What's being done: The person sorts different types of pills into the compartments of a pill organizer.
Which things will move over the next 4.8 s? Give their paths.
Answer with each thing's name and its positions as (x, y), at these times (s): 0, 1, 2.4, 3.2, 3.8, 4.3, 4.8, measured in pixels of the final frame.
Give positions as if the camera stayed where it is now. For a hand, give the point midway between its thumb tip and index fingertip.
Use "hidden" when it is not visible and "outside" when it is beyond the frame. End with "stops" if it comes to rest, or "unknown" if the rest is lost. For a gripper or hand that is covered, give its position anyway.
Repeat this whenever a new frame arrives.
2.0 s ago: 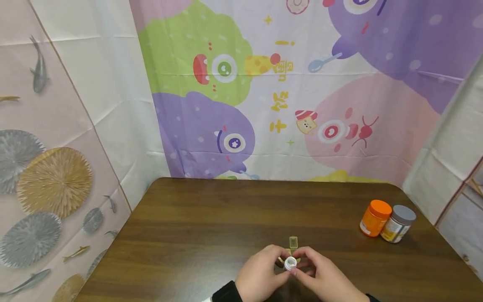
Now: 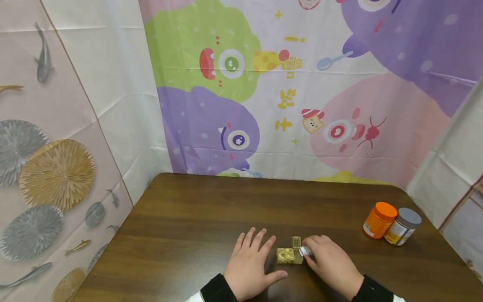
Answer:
small white pill bottle: (306, 251) (303, 250) (306, 263) (297, 269) (293, 273) stops
small white bottle cap: (337, 268) (337, 268) (337, 268) (337, 268) (337, 268) (336, 270) (313, 266)
right hand: (298, 247) (297, 246) (297, 257) (290, 263) (322, 259) (320, 267) (302, 261)

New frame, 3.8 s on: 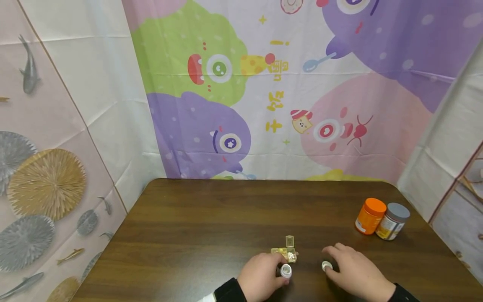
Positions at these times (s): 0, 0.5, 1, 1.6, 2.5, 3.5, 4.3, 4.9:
small white bottle cap: (327, 266) (327, 267) (303, 263) (287, 266) (289, 267) (289, 263) stops
right hand: (315, 257) (314, 265) (294, 259) (281, 266) (281, 265) (281, 260) stops

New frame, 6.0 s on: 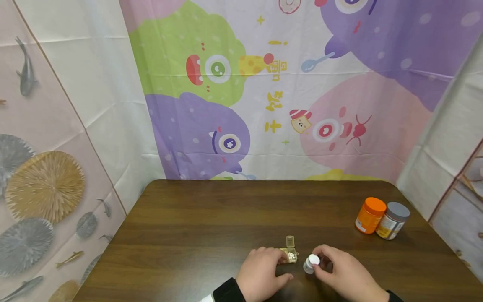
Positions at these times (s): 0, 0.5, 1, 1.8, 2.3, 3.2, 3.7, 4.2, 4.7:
small white pill bottle: (310, 265) (398, 255) (412, 235) (409, 231) stops
small white bottle cap: (314, 260) (402, 249) (416, 230) (413, 227) stops
left hand: (285, 263) (275, 251) (269, 248) (267, 246) (271, 247) (276, 249) stops
right hand: (307, 258) (388, 245) (407, 228) (411, 229) (325, 240) (283, 239) (284, 249) (285, 250) unknown

